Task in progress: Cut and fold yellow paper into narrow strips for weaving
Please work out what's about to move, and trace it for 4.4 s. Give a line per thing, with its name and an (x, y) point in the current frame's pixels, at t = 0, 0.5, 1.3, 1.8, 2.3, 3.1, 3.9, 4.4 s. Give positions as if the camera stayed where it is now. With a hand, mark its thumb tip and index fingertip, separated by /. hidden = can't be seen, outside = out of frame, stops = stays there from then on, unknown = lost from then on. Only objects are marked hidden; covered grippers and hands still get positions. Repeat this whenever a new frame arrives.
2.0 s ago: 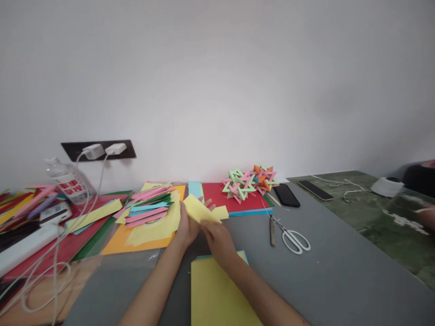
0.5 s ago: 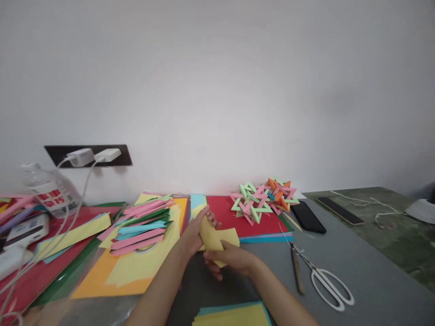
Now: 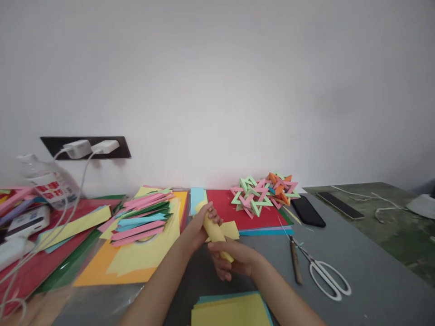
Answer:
creased yellow paper sheet: (217, 236) (218, 223) (230, 228) (228, 225) (227, 226) (230, 230) stops
left hand: (214, 202)/(211, 213) (221, 211)/(223, 212) (232, 220)/(230, 201) (231, 217)/(228, 201) (226, 212)/(227, 206) (224, 212)/(223, 208) stops
right hand: (210, 248)/(217, 256) (214, 227)/(210, 230) (236, 212)/(236, 208) (234, 209)/(233, 210) (234, 210)/(231, 205) (236, 211)/(237, 209) stops

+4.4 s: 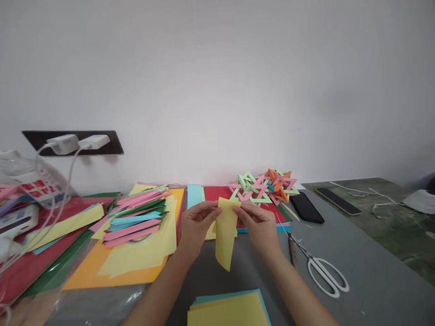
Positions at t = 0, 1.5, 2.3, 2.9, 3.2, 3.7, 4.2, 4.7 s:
creased yellow paper sheet: (226, 233) (228, 235) (228, 240) (228, 242) (227, 243) (225, 244) (224, 251) (224, 236)
left hand: (221, 211)/(218, 206) (221, 212)/(215, 206) (220, 210)/(216, 205) (223, 213)/(218, 208) (222, 213)/(217, 209) (222, 212)/(216, 209) (218, 210)/(217, 209) (224, 213)/(226, 214)

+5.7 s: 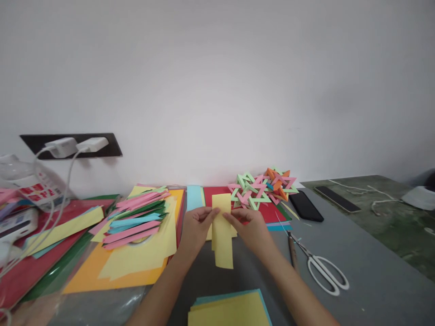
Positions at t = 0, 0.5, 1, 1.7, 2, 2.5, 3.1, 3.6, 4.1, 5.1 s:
creased yellow paper sheet: (222, 231) (227, 228) (222, 221) (230, 220) (226, 214) (225, 211) (220, 204) (223, 202) (226, 195) (223, 188)
left hand: (220, 212)/(221, 212) (223, 215)/(224, 214) (219, 212)/(219, 211) (227, 216)/(231, 221) (222, 213)/(226, 215) (224, 215)/(225, 217) (223, 213)/(223, 218) (230, 218)/(226, 215) (228, 217)/(224, 217) (219, 208)/(217, 210)
right hand: (226, 215)/(226, 221) (231, 211)/(229, 217) (227, 214)/(225, 219) (235, 208)/(233, 211) (231, 210)/(229, 211) (232, 209)/(227, 214) (232, 209)/(226, 214) (235, 208)/(231, 218) (238, 206)/(233, 211) (234, 206)/(229, 209)

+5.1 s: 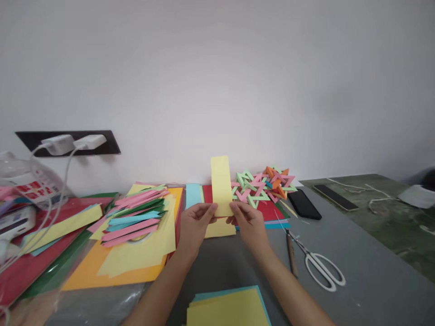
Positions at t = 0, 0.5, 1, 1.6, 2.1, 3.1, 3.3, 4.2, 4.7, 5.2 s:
left hand: (218, 207)/(216, 208) (217, 206)/(218, 206) (220, 208)/(220, 206) (219, 208)/(218, 208) (220, 206)/(216, 211) (220, 207)/(222, 208) (225, 212)/(226, 203) (225, 213)/(226, 217) (228, 213)/(228, 213) (222, 210)/(220, 205)
right hand: (233, 204)/(228, 208) (232, 205)/(227, 209) (228, 209)/(227, 214) (228, 207)/(226, 214) (233, 204)/(224, 206) (235, 205)/(231, 202) (234, 205)/(232, 194) (230, 207)/(225, 204) (228, 211)/(226, 207) (233, 207)/(232, 206)

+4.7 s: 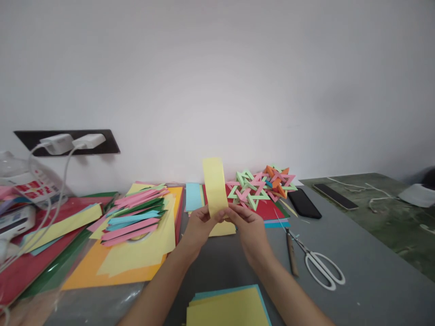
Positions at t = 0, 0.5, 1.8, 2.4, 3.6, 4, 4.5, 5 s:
creased yellow paper sheet: (215, 187) (221, 187) (219, 186) (222, 195) stops
left hand: (227, 212)/(228, 212) (222, 208)/(219, 204) (218, 208)/(217, 215) (219, 210)/(217, 208) (215, 207)/(212, 200) (215, 206)/(214, 202) (218, 209)/(218, 207) (217, 206)/(218, 204)
right hand: (228, 209)/(226, 206) (232, 206)/(231, 205) (230, 206)/(226, 214) (230, 207)/(228, 218) (226, 210)/(225, 217) (224, 211)/(225, 220) (230, 206)/(225, 209) (228, 209)/(226, 209)

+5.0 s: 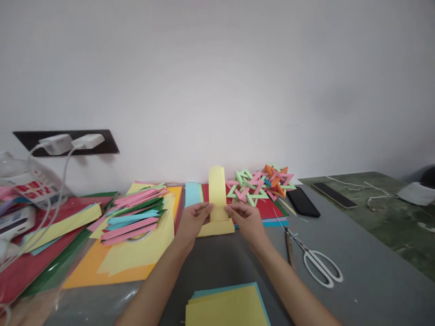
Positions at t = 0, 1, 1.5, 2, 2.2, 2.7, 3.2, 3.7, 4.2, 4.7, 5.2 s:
creased yellow paper sheet: (217, 194) (218, 202) (218, 207) (222, 209) (226, 207) (217, 201) (222, 202) (219, 206) (216, 197) (215, 210) (215, 224)
left hand: (215, 205)/(217, 203) (214, 205)/(216, 202) (213, 203)/(215, 203) (217, 207)/(216, 207) (223, 214)/(222, 214) (212, 203)/(218, 202) (209, 200)/(216, 200) (214, 203)/(221, 206) (200, 199)/(202, 203) (206, 197)/(223, 198) (222, 206)/(230, 221)
right hand: (227, 208)/(224, 209) (226, 208)/(222, 209) (227, 208)/(221, 211) (227, 207)/(224, 215) (232, 204)/(229, 214) (226, 208)/(225, 202) (231, 204)/(230, 213) (225, 210)/(224, 216) (239, 199)/(236, 204) (222, 212)/(223, 220) (229, 206)/(225, 206)

